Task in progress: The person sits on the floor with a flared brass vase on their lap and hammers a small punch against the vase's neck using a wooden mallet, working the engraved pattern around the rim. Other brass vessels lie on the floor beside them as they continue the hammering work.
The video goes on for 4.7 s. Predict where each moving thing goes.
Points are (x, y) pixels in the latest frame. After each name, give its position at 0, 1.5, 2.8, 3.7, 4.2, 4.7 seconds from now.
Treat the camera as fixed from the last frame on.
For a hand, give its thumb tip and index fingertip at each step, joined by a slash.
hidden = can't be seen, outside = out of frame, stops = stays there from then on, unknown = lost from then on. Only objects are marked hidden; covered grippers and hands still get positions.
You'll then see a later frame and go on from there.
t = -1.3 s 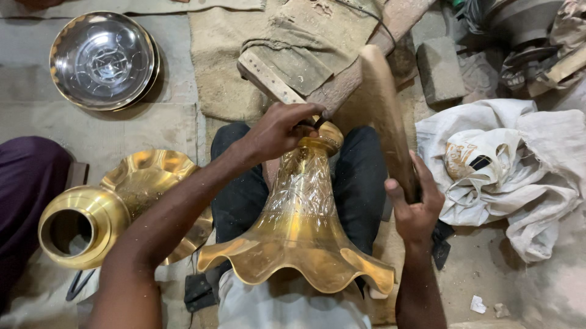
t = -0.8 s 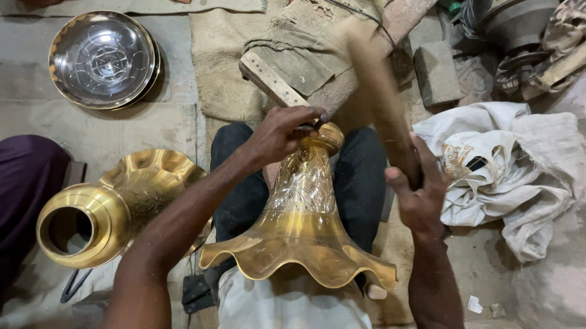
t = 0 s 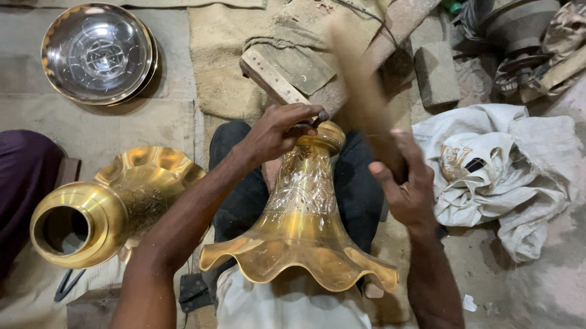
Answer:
wooden mallet stick: (366, 101) (338, 116) (339, 120) (349, 122) (422, 99) (339, 83)
small metal punch: (318, 121) (307, 119) (311, 121) (318, 119) (321, 121) (290, 118)
left hand: (312, 128)/(322, 114) (308, 125)/(316, 113) (308, 126)/(319, 118) (310, 122)/(324, 118) (309, 125)/(327, 119) (286, 122)/(294, 108)
right hand: (378, 164)/(397, 131) (361, 162)/(380, 129) (361, 169)/(376, 140) (367, 173)/(386, 142) (387, 172)/(417, 140) (365, 153)/(388, 104)

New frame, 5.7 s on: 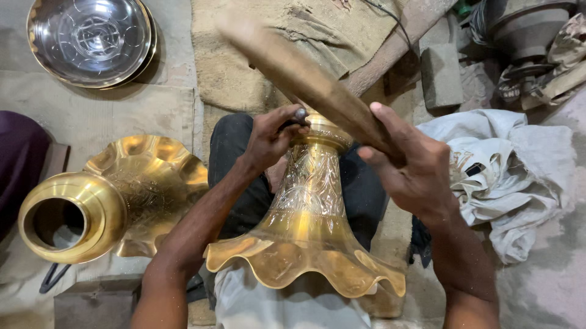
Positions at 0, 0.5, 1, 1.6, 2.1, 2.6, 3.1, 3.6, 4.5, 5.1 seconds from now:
wooden mallet stick: (316, 91) (317, 118) (323, 106) (308, 109) (319, 122) (318, 104) (329, 100) (327, 116) (325, 107) (323, 90)
small metal punch: (301, 118) (298, 117) (295, 116) (295, 120) (297, 120) (298, 119) (298, 118) (299, 121) (285, 119) (210, 112)
left hand: (296, 119)/(307, 108) (292, 119)/(308, 116) (294, 116)/(303, 105) (288, 118)/(302, 114) (297, 119)/(303, 118) (292, 121)/(303, 111) (296, 117)/(308, 112) (299, 120)/(308, 116) (288, 124)/(289, 108) (233, 114)/(225, 107)
right hand: (360, 148)/(377, 97) (357, 166)/(362, 122) (358, 158)/(375, 114) (351, 161)/(358, 123) (351, 165)/(359, 126) (358, 161)/(373, 120) (360, 163)/(378, 122) (363, 164)/(373, 127) (363, 156)/(376, 112) (371, 153)/(384, 111)

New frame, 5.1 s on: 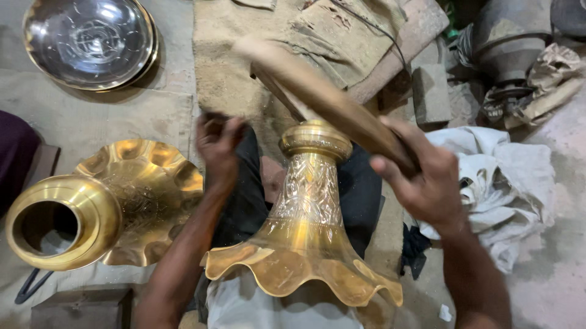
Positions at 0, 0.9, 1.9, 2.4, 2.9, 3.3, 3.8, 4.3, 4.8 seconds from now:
wooden mallet stick: (330, 102) (384, 194) (414, 140) (373, 136) (393, 137) (370, 134) (407, 139) (387, 136) (389, 139)
small metal punch: (212, 119) (254, 209) (355, 136) stops
left hand: (236, 121)/(228, 115) (259, 225)/(256, 204) (344, 142)/(364, 132) (346, 140)/(364, 132) (339, 138)/(357, 133) (340, 142)/(362, 132) (337, 140)/(358, 133) (338, 142)/(353, 136) (342, 144)/(359, 136)
right hand: (374, 164)/(386, 125) (363, 224)/(359, 222) (392, 169)/(408, 166) (400, 172)/(407, 162) (393, 165)/(405, 159) (392, 164)/(398, 152) (389, 157)/(398, 155) (385, 157)/(395, 148) (383, 159)/(393, 153)

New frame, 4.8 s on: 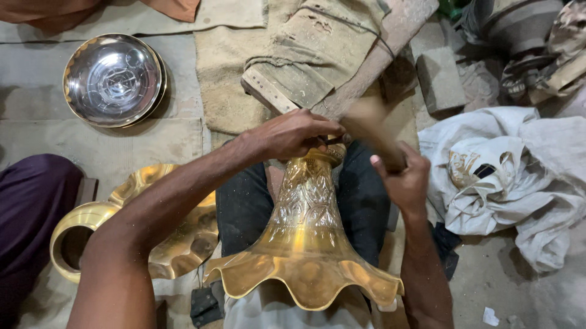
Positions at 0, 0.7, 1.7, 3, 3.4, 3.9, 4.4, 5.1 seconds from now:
wooden mallet stick: (375, 135) (417, 138) (377, 129) (351, 126) (349, 124) (337, 121) (374, 117) (392, 108)
small metal punch: (335, 140) (341, 138) (325, 135) (318, 135) (305, 133) (306, 134) (309, 132) (311, 134)
left hand: (327, 147)/(343, 136) (330, 141)/(346, 134) (318, 145)/(323, 140) (308, 142)/(320, 132) (302, 137)/(311, 126) (300, 136)/(312, 127) (304, 138)/(314, 127) (306, 139)/(320, 127)
right hand: (371, 156)/(382, 149) (380, 156)/(390, 160) (382, 151)/(387, 141) (366, 149)/(371, 132) (376, 136)/(392, 128) (367, 133)/(375, 122) (366, 139)/(373, 128) (365, 142)/(378, 142)

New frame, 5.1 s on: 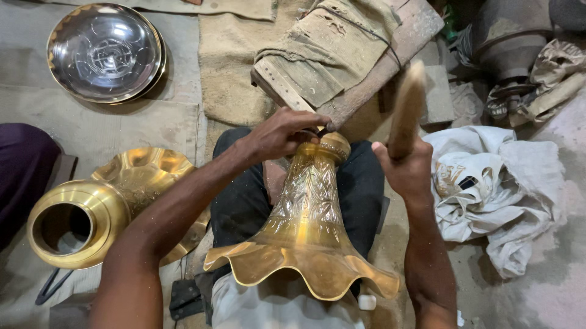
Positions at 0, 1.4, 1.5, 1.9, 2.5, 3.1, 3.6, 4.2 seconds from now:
wooden mallet stick: (407, 113) (386, 116) (376, 114) (342, 121) (325, 86) (312, 112) (311, 107) (313, 111)
small metal punch: (324, 131) (312, 125) (312, 127) (308, 128) (295, 128) stops
left hand: (318, 135)/(334, 124) (309, 132)/(319, 119) (308, 133)/(320, 121) (308, 131)/(316, 124) (299, 133)/(303, 116) (300, 131)/(305, 119) (298, 132)/(301, 117) (298, 134)/(304, 128)
right hand: (377, 144)/(388, 145) (379, 164)/(403, 144) (378, 168)/(401, 134) (373, 170)/(389, 125) (358, 147)/(366, 105) (350, 154)/(353, 117) (356, 153)/(362, 110) (349, 157)/(356, 123)

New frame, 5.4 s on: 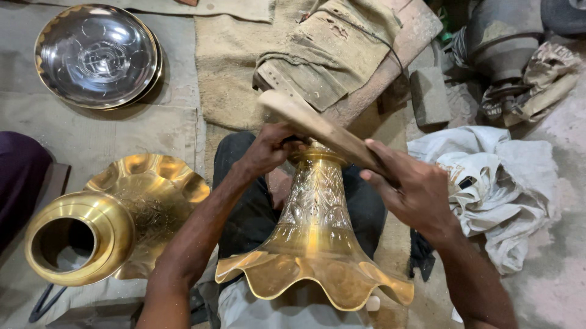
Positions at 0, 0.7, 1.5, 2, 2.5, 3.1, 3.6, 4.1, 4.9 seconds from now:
engraved flared brass vase: (315, 229) (315, 229) (315, 229) (315, 229) (315, 229) (315, 229) (326, 218) (314, 219) (326, 231)
wooden mallet stick: (328, 135) (330, 135) (364, 118) (337, 138) (310, 132) (360, 133) (423, 192) (397, 201) (410, 150)
small metal punch: (303, 140) (306, 140) (316, 134) (302, 138) (252, 158) (199, 179) (210, 226) (252, 229) (365, 147)
left hand: (308, 142)/(314, 134) (305, 138)/(316, 134) (310, 141)/(321, 132) (304, 137)/(309, 127) (295, 145)/(291, 133) (215, 178)/(205, 173) (224, 231)/(211, 217) (270, 239)/(256, 217) (356, 152)/(375, 143)
right hand: (364, 178)/(371, 144) (364, 178)/(371, 146) (381, 174)/(394, 145) (369, 182)/(381, 147) (351, 165)/(350, 132) (376, 196)/(394, 166) (410, 242)/(404, 234) (382, 237)/(376, 228) (406, 178)/(420, 176)

